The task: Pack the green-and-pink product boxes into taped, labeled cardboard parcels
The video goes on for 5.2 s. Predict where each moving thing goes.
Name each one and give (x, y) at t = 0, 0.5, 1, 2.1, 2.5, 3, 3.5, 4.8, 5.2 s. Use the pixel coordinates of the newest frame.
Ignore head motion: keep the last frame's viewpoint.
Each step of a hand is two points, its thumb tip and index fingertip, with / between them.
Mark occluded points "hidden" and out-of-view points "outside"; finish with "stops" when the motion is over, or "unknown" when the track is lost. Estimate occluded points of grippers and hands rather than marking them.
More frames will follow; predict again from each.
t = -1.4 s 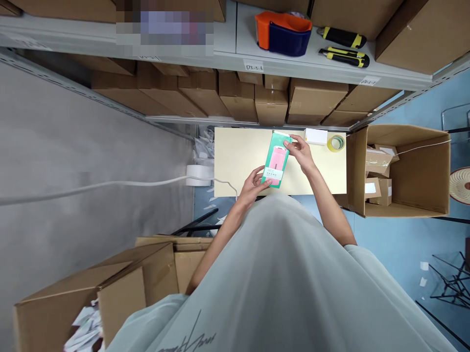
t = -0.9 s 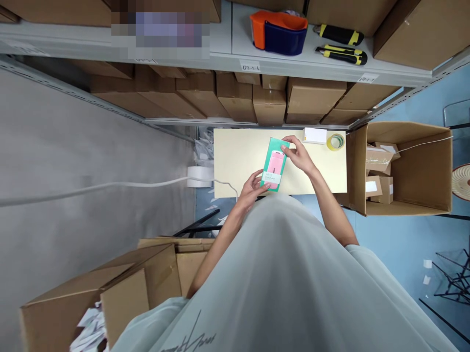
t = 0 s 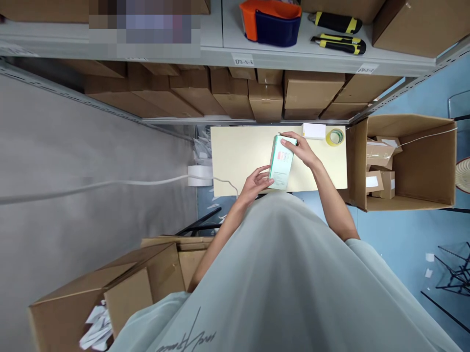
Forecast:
green-and-pink product box: (282, 162) (277, 164) (276, 164) (236, 164) (205, 150) (205, 141) (192, 146) outside outside
left hand: (273, 180)/(271, 167) (268, 181)/(269, 170) (265, 180)/(268, 170) (242, 178)/(236, 159) (224, 169)/(210, 159) (223, 157)/(209, 151) (206, 157)/(194, 150) outside outside
right hand: (281, 140)/(278, 137) (281, 142)/(275, 142) (282, 143)/(281, 139) (254, 172)/(255, 162) (224, 138)/(229, 134) (225, 148)/(227, 146) (229, 150)/(235, 148) outside outside

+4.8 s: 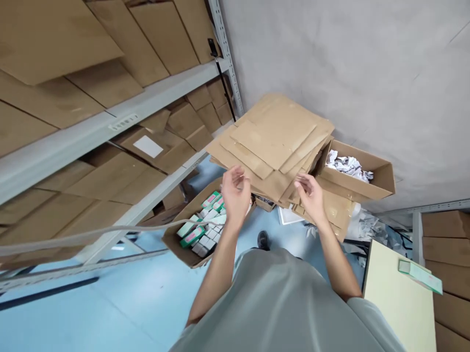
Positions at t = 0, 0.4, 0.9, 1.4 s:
flattened cardboard carton: (273, 130) (268, 128) (266, 132) (409, 236)
left hand: (248, 176)/(242, 168) (253, 157)/(248, 156) (263, 155)/(260, 156) (358, 217)/(350, 209)
right hand: (296, 183)/(298, 176) (276, 158)/(287, 155) (285, 176)/(294, 171) (443, 296)/(462, 305)

